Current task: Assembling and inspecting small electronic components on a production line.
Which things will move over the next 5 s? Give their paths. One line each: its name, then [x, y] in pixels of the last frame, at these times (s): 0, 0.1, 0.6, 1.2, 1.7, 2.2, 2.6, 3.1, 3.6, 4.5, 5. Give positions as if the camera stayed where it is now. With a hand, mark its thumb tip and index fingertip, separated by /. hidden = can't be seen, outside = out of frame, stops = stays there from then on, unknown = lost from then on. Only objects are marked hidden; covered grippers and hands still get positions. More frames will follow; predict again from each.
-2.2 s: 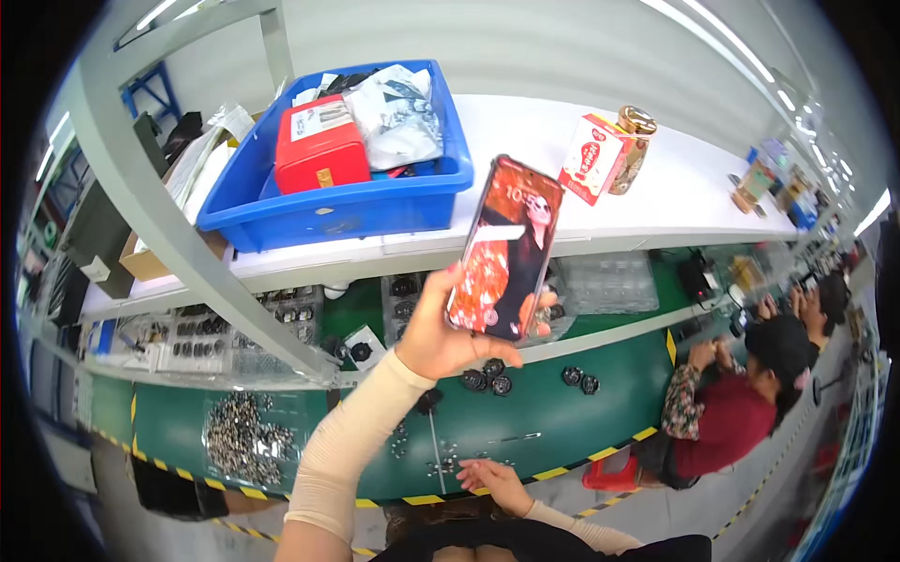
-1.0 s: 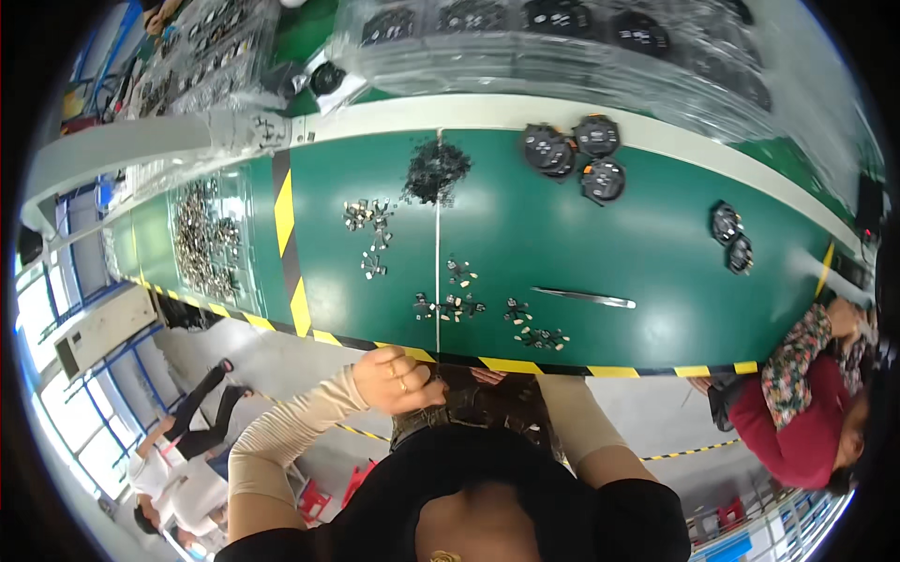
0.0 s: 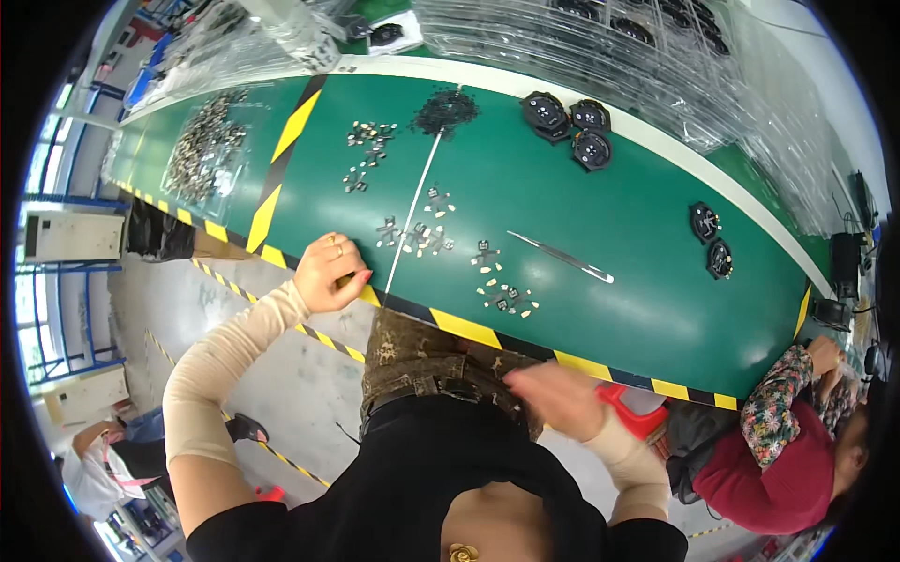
metal tweezers: [562, 257] [562, 257] [589, 224] [608, 297] [544, 339] [641, 332] [645, 342] [641, 341] [618, 339] [603, 312] [601, 310]
black round watch case: [592, 150] [592, 150] [592, 150] [592, 150] [592, 150] [598, 139] [588, 169] [561, 280] [534, 310] stops
small black flex circuit: [519, 302] [519, 302] [519, 302] [529, 305] [522, 302] [620, 275] [633, 296] [626, 295] [569, 305] [543, 308] [542, 308]
small black flex circuit: [498, 296] [498, 296] [498, 281] [499, 263] stops
left hand: [363, 273]/[355, 276] [361, 269]/[353, 274] [487, 329]/[507, 315] [511, 328]/[530, 305] [494, 324]/[510, 309] [583, 191]/[607, 169] [568, 236]/[600, 222] [518, 316]/[550, 299] [515, 346]/[534, 326] [512, 343]/[525, 332] [513, 343]/[526, 332]
right hand: [519, 384]/[512, 372] [564, 326]/[569, 307] [589, 240]/[595, 226] [623, 293]/[604, 275] [541, 363]/[539, 345] [636, 321]/[634, 304] [643, 340]/[647, 322] [638, 340]/[639, 322] [607, 328]/[618, 325] [590, 309]/[607, 303] [587, 304]/[604, 301]

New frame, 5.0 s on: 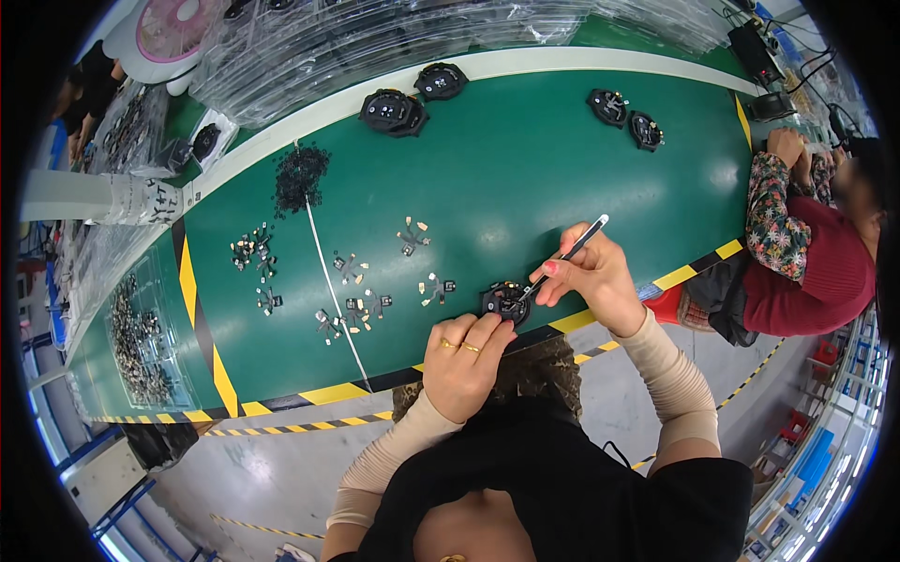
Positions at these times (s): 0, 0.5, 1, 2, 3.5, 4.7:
metal tweezers: [564, 259] [535, 274] [505, 290] hidden [477, 163] [484, 288]
black round watch case: [505, 302] [506, 303] [510, 300] [693, 105] stops
black round watch case: [440, 81] [440, 81] [440, 81] [440, 81] [503, 236] [503, 240]
small black flex circuit: [436, 289] [436, 289] [436, 289] [436, 289] [436, 289] [456, 285]
left hand: [505, 339]/[510, 324] [495, 345]/[506, 321] [494, 335]/[506, 320] [488, 345]/[511, 323] [527, 312]/[529, 282] [459, 334]/[457, 306]
right hand: [547, 261]/[561, 248] [558, 267]/[558, 243] [518, 305]/[510, 277] [532, 94]/[500, 70] [491, 161]/[456, 145] [535, 321]/[511, 316]

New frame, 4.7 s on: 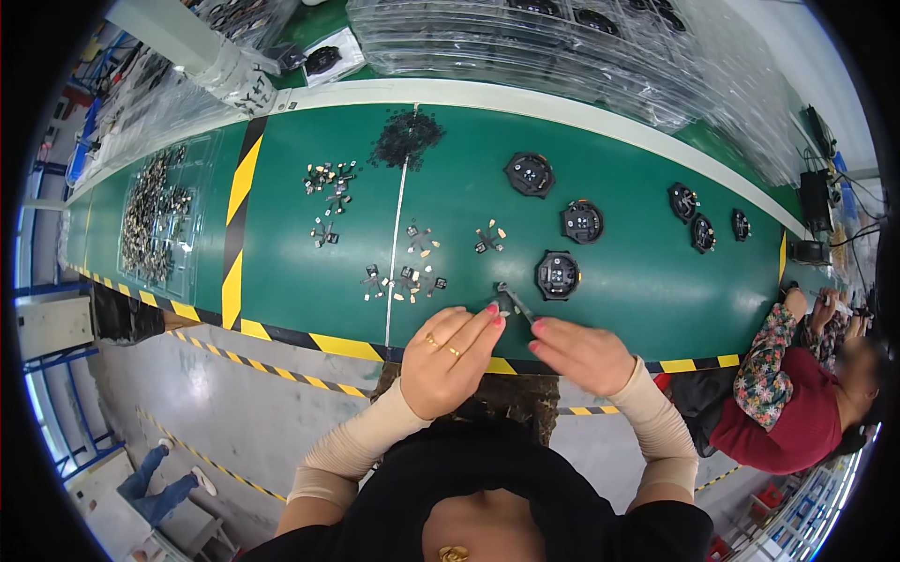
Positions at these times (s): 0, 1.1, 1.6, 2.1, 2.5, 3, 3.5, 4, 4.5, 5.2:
metal tweezers: [523, 309] [606, 288] [602, 286] [596, 286] [553, 315] [543, 296] [751, 211] hidden hidden [514, 302]
black round watch case: [557, 275] [534, 312] [533, 312] [533, 311] [535, 311] [534, 310] [737, 214] [743, 222] stops
black round watch case: [582, 221] [582, 221] [582, 221] [582, 221] [582, 221] [582, 221] [582, 221] [569, 217] [573, 204] [573, 204]
black round watch case: [529, 174] [529, 174] [529, 174] [529, 174] [529, 174] [529, 174] [529, 174] [534, 169] [529, 278] [550, 278]
small black flex circuit: [502, 296] [541, 307] [540, 306] [540, 307] [541, 305] hidden hidden hidden hidden hidden
small black flex circuit: [489, 236] [489, 236] [489, 236] [489, 236] [489, 236] [489, 236] [489, 236] [488, 251] [487, 266] [491, 288]
left hand: [486, 340]/[501, 315] [507, 348]/[526, 328] [507, 347]/[525, 326] [506, 347]/[525, 326] [506, 350]/[529, 327] [505, 349]/[530, 328] [500, 349]/[533, 337] [532, 233]/[552, 194] [491, 320]/[506, 293] [473, 319]/[482, 296]
right hand: [554, 355]/[538, 342] [604, 282]/[615, 269] [597, 281]/[610, 266] [597, 278]/[606, 261] [551, 315]/[553, 292] [542, 317]/[551, 296] [739, 211]/[749, 210] [599, 227]/[599, 210] [606, 265]/[594, 258] [544, 347]/[525, 330]

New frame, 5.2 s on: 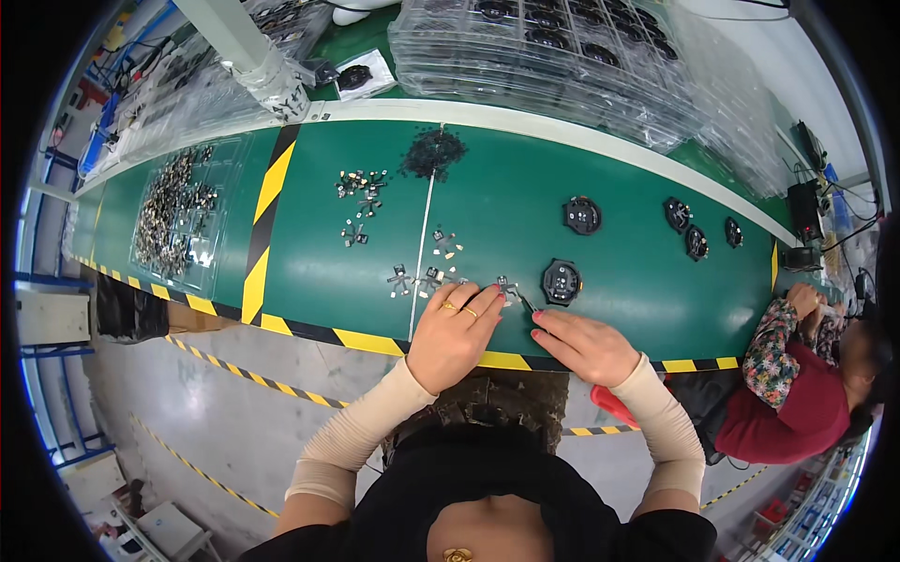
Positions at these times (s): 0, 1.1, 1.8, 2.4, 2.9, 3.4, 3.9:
metal tweezers: [529, 305] [613, 305] [602, 295] [577, 292] [555, 289] [749, 286] [559, 254]
black round watch case: [561, 282] [537, 307] [538, 307] [539, 306] [552, 303] [732, 283] [739, 279]
small black flex circuit: [508, 291] [544, 302] [541, 303] [539, 304] hidden hidden hidden
left hand: [490, 321]/[499, 298] [520, 341]/[533, 323] [523, 341]/[532, 325] [514, 344]/[536, 327] [507, 341]/[531, 328] [507, 341]/[531, 332] [496, 351]/[525, 337]
right hand: [556, 347]/[539, 330] [608, 300]/[619, 291] [593, 291]/[606, 285] [583, 300]/[588, 273] [564, 299]/[573, 275] [736, 286]/[744, 291] [571, 248]/[575, 225]

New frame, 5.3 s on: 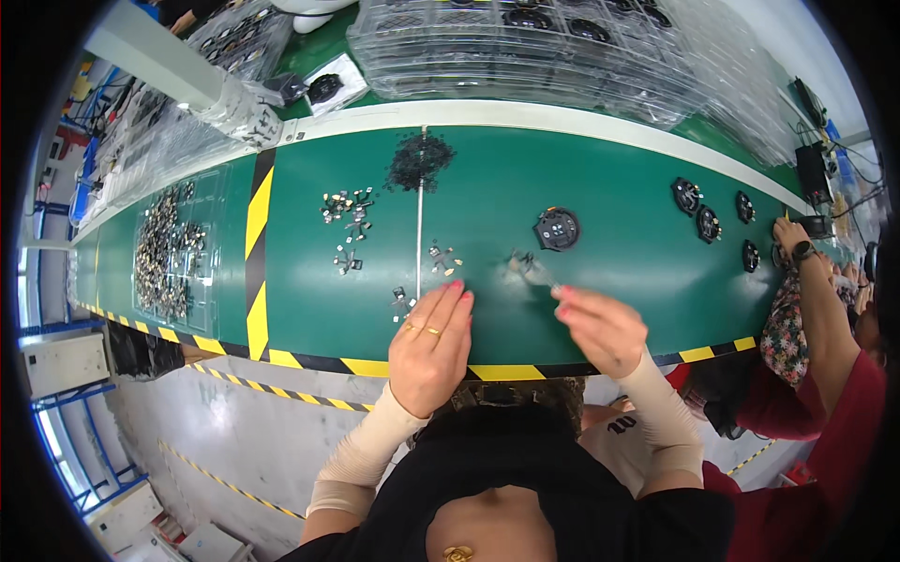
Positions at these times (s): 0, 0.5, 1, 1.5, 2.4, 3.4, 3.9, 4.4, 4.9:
metal tweezers: [548, 285] [608, 284] [588, 294] [590, 296] [598, 320] [595, 278] [595, 274] [587, 276] [538, 300]
black round watch case: [557, 229] [532, 289] [523, 306] [520, 306] [530, 308] stops
small black flex circuit: [525, 267] [558, 233] [534, 249] [532, 251] [535, 302] stops
left hand: [461, 322]/[466, 296] [519, 317]/[537, 288] [507, 333]/[513, 323] [506, 332]/[510, 320] [518, 344]/[528, 326] [520, 343]/[529, 326] [518, 344]/[529, 326] [511, 349]/[531, 325] [511, 350]/[529, 324]
right hand: [554, 328]/[544, 319] [603, 282]/[596, 268] [583, 290]/[573, 277] [581, 291]/[573, 277] [598, 315]/[609, 311] [584, 276]/[600, 265] [581, 273]/[596, 261] [578, 272]/[591, 258] [543, 305]/[540, 276]

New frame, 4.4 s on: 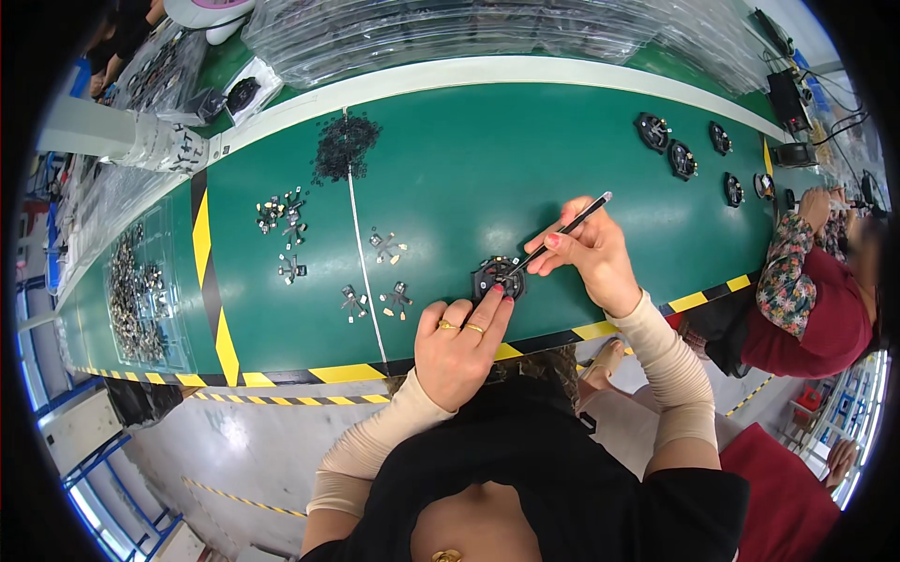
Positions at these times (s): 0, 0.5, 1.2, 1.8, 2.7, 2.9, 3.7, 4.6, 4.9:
metal tweezers: [558, 236] [507, 271] [676, 154] [731, 114] [497, 211] [490, 211] [483, 193] stops
black round watch case: [496, 280] [496, 278] [510, 244] [720, 121] [745, 142] stops
left hand: [486, 328]/[503, 299] [486, 328]/[501, 298] [476, 320]/[496, 304] [471, 317]/[488, 304] [482, 313]/[503, 297] [481, 314]/[498, 297] [489, 309]/[502, 296] stops
right hand: [548, 233]/[560, 216] [513, 275]/[504, 244] [526, 243]/[529, 224] [728, 122]/[734, 122] [480, 222]/[487, 213] [475, 222]/[482, 213] [468, 202]/[477, 196] stops

